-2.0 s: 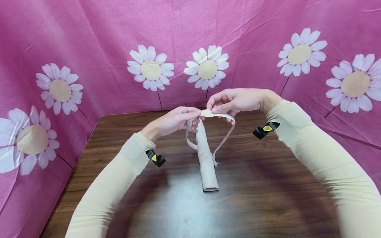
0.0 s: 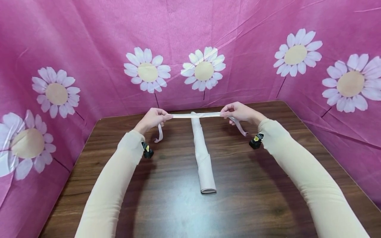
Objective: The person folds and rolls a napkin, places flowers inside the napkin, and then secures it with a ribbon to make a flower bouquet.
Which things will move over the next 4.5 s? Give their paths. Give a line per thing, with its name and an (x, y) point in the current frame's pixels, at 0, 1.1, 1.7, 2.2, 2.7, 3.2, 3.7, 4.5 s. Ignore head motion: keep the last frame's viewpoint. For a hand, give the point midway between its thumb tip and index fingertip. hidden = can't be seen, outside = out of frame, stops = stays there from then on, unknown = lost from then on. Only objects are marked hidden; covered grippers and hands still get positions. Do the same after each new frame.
cream satin ribbon: (198, 115) (199, 114) (200, 116) (191, 119) (192, 128) (192, 132) (192, 139) (193, 145)
left hand: (174, 118) (181, 119) (180, 122) (177, 128) (173, 132) (171, 138) (165, 149) (142, 158)
right hand: (226, 115) (216, 119) (216, 120) (215, 123) (220, 126) (223, 130) (233, 139) (255, 144)

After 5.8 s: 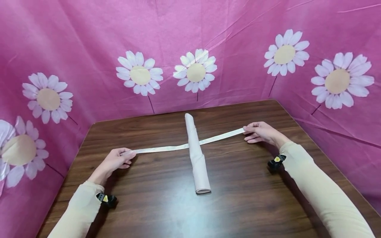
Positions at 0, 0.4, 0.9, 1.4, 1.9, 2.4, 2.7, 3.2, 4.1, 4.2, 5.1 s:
left hand: (137, 155) (140, 140) (150, 129) (157, 126) (159, 122) (163, 127) (165, 133) (167, 143) (156, 127) (154, 125) (150, 117)
right hand: (249, 130) (245, 118) (225, 112) (217, 116) (218, 117) (220, 117) (219, 119) (218, 120) (226, 119) stops

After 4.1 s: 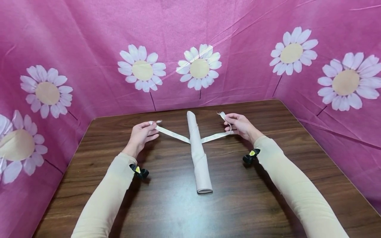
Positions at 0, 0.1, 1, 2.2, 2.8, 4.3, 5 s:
left hand: (158, 125) (156, 123) (152, 114) (163, 111) (178, 118) (183, 122) (182, 123)
right hand: (229, 118) (229, 118) (229, 117) (216, 112) (198, 121) (191, 122) (194, 121)

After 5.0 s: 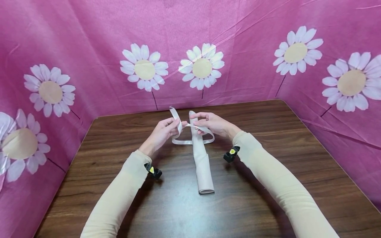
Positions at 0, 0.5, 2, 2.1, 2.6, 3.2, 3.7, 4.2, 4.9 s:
cream satin ribbon: (190, 143) (194, 145) (194, 147) (194, 147) (194, 145) (195, 137) stops
left hand: (184, 123) (189, 136) (194, 141) (194, 141) (195, 138) (191, 128) (187, 123) (185, 121) (180, 114)
right hand: (196, 121) (199, 120) (198, 130) (198, 130) (199, 132) (203, 129) (207, 129) (210, 127) (212, 127)

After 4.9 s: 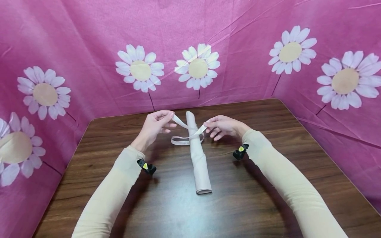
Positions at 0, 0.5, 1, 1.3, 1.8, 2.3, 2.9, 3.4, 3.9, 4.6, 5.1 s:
left hand: (177, 114) (176, 114) (178, 120) (182, 124) (189, 140) (190, 153) (187, 162) (187, 166) (187, 163) (190, 138) (194, 142)
right hand: (208, 127) (212, 120) (220, 114) (221, 114) (221, 114) (221, 113) (224, 115) (223, 115) (223, 116) stops

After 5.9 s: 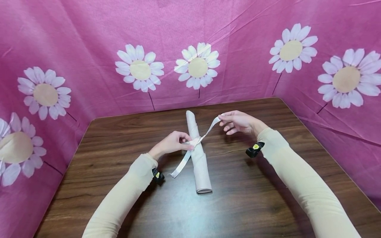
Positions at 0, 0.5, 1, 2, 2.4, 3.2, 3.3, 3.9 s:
left hand: (196, 148) (195, 146) (195, 144) (195, 143) (194, 141) (192, 137) (192, 135) (191, 130)

